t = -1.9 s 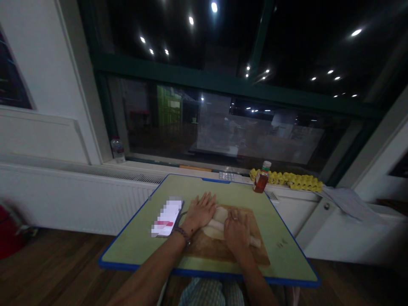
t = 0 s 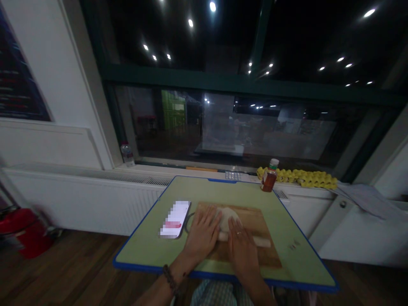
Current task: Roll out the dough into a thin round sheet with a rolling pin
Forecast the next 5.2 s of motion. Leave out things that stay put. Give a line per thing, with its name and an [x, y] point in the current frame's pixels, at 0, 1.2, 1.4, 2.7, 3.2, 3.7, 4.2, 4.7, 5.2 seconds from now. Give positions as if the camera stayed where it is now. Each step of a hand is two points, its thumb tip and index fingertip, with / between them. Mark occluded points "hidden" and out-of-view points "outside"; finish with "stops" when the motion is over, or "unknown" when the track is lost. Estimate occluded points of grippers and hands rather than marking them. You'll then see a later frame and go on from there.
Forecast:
wooden rolling pin: [233, 238] [232, 232] [233, 242] hidden hidden [251, 205] [247, 205] [235, 229] [232, 228]
left hand: [217, 229]/[222, 214] [219, 220]/[221, 211] [220, 239]/[223, 223] [215, 218]/[214, 214] [218, 205]/[218, 211] [213, 211]/[212, 199] [214, 210]/[213, 198] [215, 206]/[217, 199] [217, 215]/[220, 206]
right hand: [233, 237]/[228, 222] [231, 224]/[226, 213] [233, 245]/[226, 229] unknown

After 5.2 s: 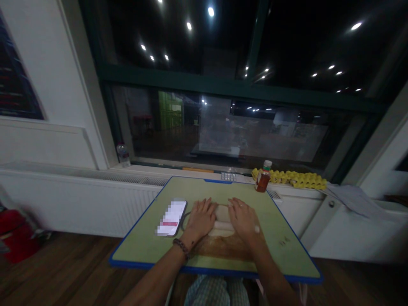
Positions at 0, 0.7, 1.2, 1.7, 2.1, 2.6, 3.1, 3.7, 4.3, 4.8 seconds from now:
wooden rolling pin: [227, 226] [227, 224] [227, 227] [228, 236] [228, 235] [227, 232] [226, 230] [225, 227] [248, 197] [245, 198]
left hand: [213, 214]/[216, 205] [215, 211]/[216, 200] [214, 216]/[219, 204] [217, 224]/[224, 210] [216, 225]/[223, 210] [217, 222]/[222, 207] [215, 219]/[220, 205] [206, 207]/[207, 201] [216, 222]/[214, 211] [214, 219]/[212, 212]
right hand: [231, 207]/[229, 201] [227, 208]/[226, 201] [230, 215]/[226, 205] [229, 225]/[225, 211] [229, 224]/[225, 211] [227, 220]/[224, 209] [226, 218]/[223, 210] [235, 234]/[232, 225] [253, 210]/[250, 209] [250, 211]/[248, 209]

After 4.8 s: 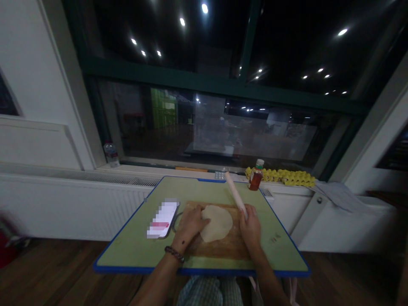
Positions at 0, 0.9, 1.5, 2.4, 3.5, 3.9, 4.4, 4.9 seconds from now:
wooden rolling pin: [237, 197] [235, 198] [220, 217] [222, 218] [221, 233] [220, 223] [223, 226] [230, 218]
left hand: [206, 219]/[205, 212] [211, 229]/[208, 214] [196, 210]/[199, 205] [215, 206]/[215, 202] [211, 233]/[215, 217] [213, 215]/[215, 207] [206, 238]/[213, 220] [213, 248]/[219, 224]
right hand: [242, 210]/[240, 208] [241, 211]/[239, 208] [227, 222]/[225, 215] [221, 205]/[220, 201] [222, 229]/[216, 216] [220, 213]/[216, 206] [222, 229]/[218, 219] [228, 219]/[228, 211]

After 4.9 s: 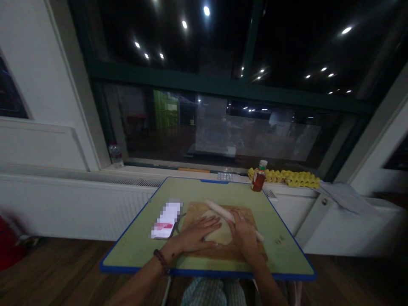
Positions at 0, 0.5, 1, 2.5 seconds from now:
left hand: [216, 250]/[222, 225] [217, 246]/[225, 229] [218, 248]/[225, 228] [217, 243]/[221, 238]

